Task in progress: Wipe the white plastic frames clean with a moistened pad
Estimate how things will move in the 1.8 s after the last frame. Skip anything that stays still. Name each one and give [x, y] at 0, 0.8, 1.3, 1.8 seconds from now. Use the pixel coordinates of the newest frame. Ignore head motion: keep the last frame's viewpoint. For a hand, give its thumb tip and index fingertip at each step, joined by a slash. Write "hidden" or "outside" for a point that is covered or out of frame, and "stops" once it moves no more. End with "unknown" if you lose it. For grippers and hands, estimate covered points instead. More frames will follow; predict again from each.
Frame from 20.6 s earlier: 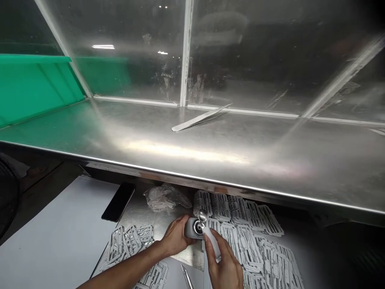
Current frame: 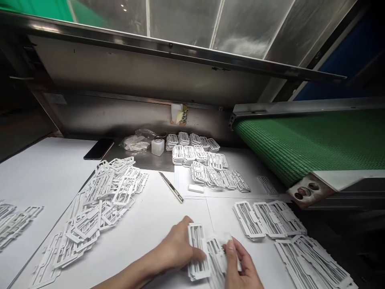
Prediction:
white wiping pad: [232, 247] hidden hidden [253, 247]
stack of white plastic frames: [198, 250] [168, 242] [143, 235] [143, 235]
stack of white plastic frames: [217, 261] [163, 256] stops
stack of white plastic frames: [248, 219] [248, 219] [257, 231] [197, 225]
spread stack of white plastic frames: [298, 263] [298, 263] [303, 261] [225, 256]
left hand: [204, 258]/[197, 233] [230, 224]/[215, 199] [271, 248]/[243, 211] [203, 238]/[200, 213]

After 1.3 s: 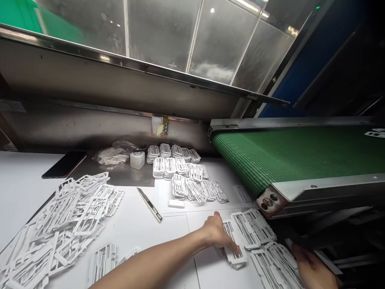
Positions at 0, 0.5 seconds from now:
stack of white plastic frames: [233, 243] [173, 246]
spread stack of white plastic frames: [272, 269] [200, 280]
left hand: [245, 260]/[221, 222] [179, 262]/[178, 230]
right hand: [292, 243]/[295, 249] [228, 249]/[230, 253]

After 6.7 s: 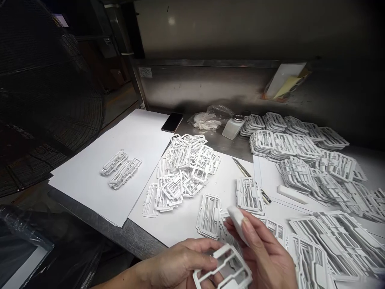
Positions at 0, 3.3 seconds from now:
left hand: [218, 258]/[234, 257] [220, 225]/[207, 207]

